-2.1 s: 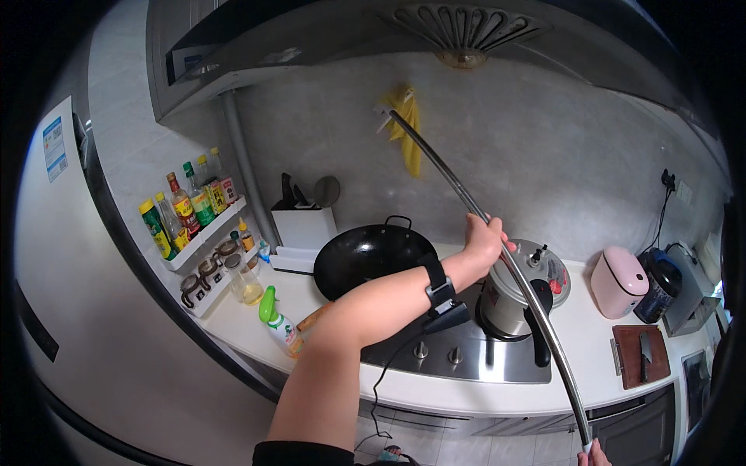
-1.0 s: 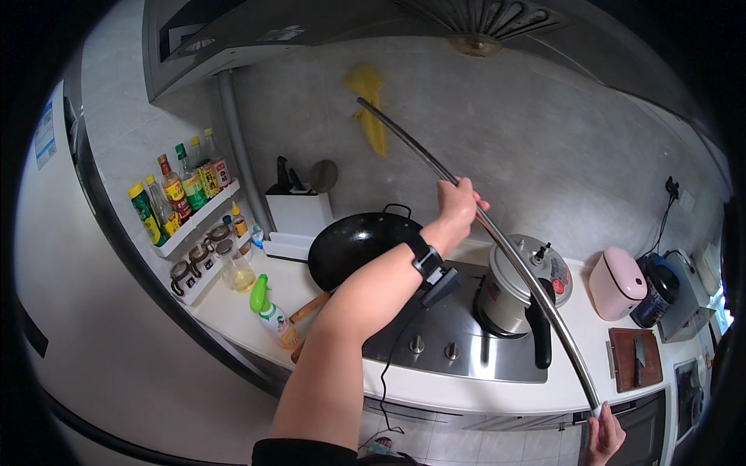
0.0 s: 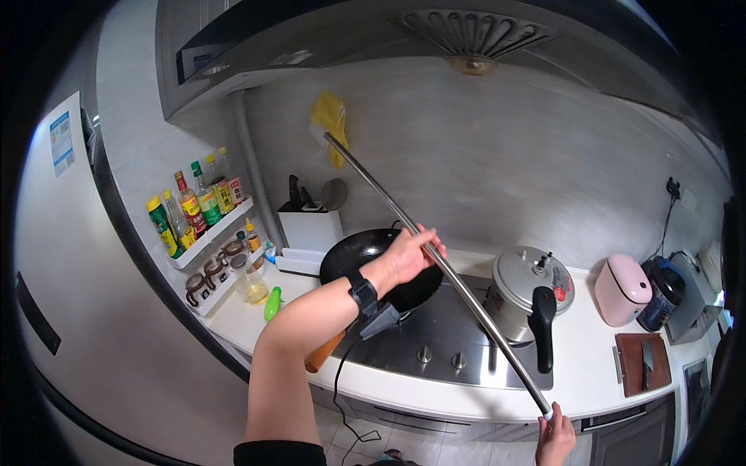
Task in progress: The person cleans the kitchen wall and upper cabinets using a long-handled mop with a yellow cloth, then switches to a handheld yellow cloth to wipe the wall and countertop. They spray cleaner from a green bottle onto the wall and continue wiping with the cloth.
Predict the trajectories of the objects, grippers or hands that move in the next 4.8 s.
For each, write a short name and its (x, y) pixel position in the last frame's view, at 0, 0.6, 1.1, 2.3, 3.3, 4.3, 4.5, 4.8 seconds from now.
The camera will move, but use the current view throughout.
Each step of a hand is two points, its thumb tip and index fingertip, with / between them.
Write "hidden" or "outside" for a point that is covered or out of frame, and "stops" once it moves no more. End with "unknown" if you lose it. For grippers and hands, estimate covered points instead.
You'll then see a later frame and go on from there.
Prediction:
long-handled flat mop: (425, 242) (479, 268) (468, 355) (321, 439) (144, 418) hidden hidden hidden
yellow cloth: (330, 119) (452, 149) (476, 258) outside (548, 262) (482, 111) (471, 140) (459, 187)
left hand: (434, 231)/(430, 235) (525, 421)/(532, 400) (496, 290)/(507, 278) outside (237, 427)/(239, 423) (224, 414)/(222, 414) (223, 411)/(221, 413) (224, 407)/(224, 409)
right hand: (539, 423)/(556, 405) outside outside outside/(510, 445) (552, 237)/(550, 220) (473, 119)/(471, 101) (461, 154)/(456, 139) (452, 204)/(445, 199)

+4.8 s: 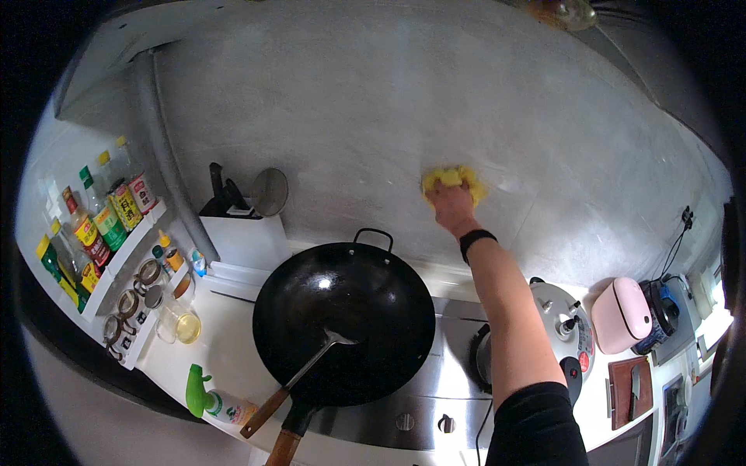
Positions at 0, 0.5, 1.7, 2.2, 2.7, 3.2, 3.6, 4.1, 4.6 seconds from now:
long-handled flat mop: hidden outside hidden hidden hidden outside hidden (118, 444) (137, 394)
yellow cloth: (452, 182) (412, 75) (450, 116) (438, 251) (451, 135) (451, 228) (444, 135) (423, 189) (398, 163)
right hand: (441, 205)/(431, 196) (397, 92)/(390, 82) (437, 135)/(432, 127) (430, 261)/(431, 259) (443, 158)/(437, 138) (445, 240)/(446, 236) (440, 160)/(435, 144) (421, 214)/(414, 204) (401, 191)/(391, 180)

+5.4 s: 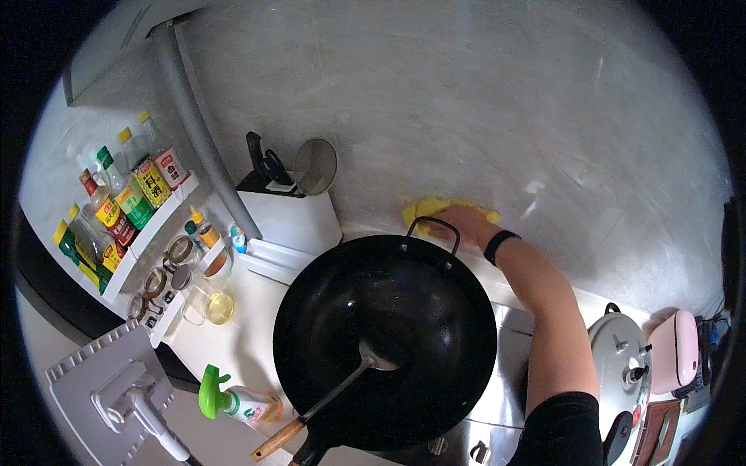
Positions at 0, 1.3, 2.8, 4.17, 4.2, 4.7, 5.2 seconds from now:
long-handled flat mop: (138, 410) (110, 424) (237, 378) outside outside outside outside
yellow cloth: (437, 212) (490, 121) (503, 255) hidden hidden hidden hidden
right hand: (436, 229)/(431, 223) (500, 148)/(489, 132) (505, 255)/(508, 241) unknown

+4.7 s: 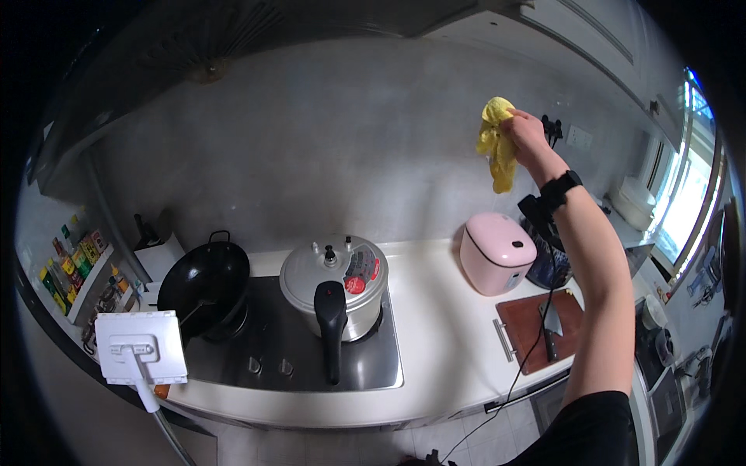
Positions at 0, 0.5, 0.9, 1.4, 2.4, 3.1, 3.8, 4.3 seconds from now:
long-handled flat mop: (142, 379) (138, 377) (119, 384) (121, 362) (133, 337) (157, 338) (167, 363) (153, 395)
yellow cloth: (498, 140) (443, 56) (394, 56) (458, 58) (450, 51) (439, 46) (375, 165) (354, 99)
left hand: outside outside outside outside outside/(242, 460) outside/(250, 459) outside outside
right hand: (504, 124)/(499, 111) (446, 65)/(444, 48) (384, 64)/(377, 54) (455, 70)/(453, 54) (449, 63)/(452, 50) (429, 57)/(433, 42) (375, 183)/(365, 174) (353, 116)/(345, 105)

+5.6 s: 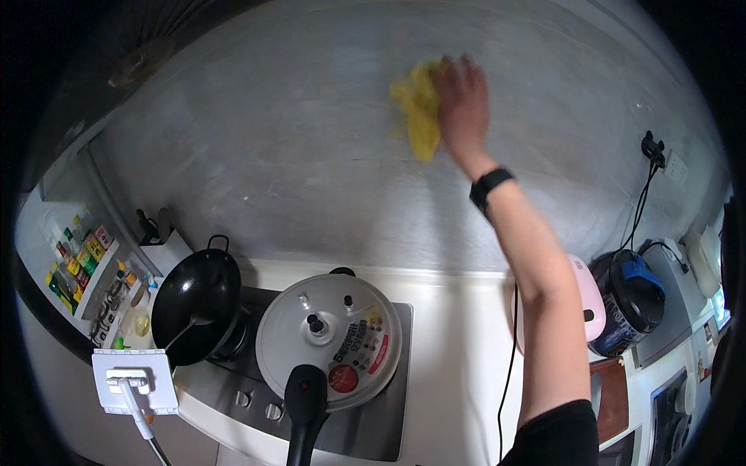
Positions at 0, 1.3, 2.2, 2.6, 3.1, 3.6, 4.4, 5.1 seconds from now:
long-handled flat mop: (134, 402) (129, 398) (137, 395) (132, 386) (147, 373) (144, 371) (139, 381) (142, 402)
yellow cloth: (420, 105) (472, 119) (436, 272) (520, 114) (493, 215) (486, 226) (468, 277) (460, 237)
right hand: (444, 94)/(435, 72) (495, 132)/(492, 109) (441, 274)/(440, 271) (530, 128)/(538, 112) (497, 222)/(501, 213) (497, 230)/(501, 218) (475, 272)/(474, 266) (452, 234)/(453, 229)

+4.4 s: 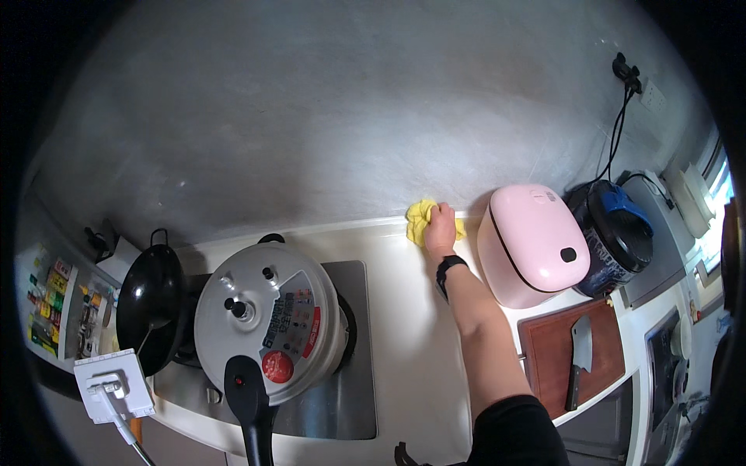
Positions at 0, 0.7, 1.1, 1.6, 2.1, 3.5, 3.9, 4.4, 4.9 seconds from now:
long-handled flat mop: (113, 405) (121, 425) (112, 430) (107, 434) (97, 411) (133, 451) (158, 445) (143, 456) (123, 459)
yellow cloth: (424, 221) (404, 178) (406, 116) (482, 32) (435, 148) (654, 186) (697, 121) (597, 17) outside
right hand: (431, 215)/(430, 208) (394, 175)/(394, 169) (427, 107)/(428, 92) (501, 29)/(514, 14) (426, 165)/(418, 153) (659, 168)/(655, 153) unknown

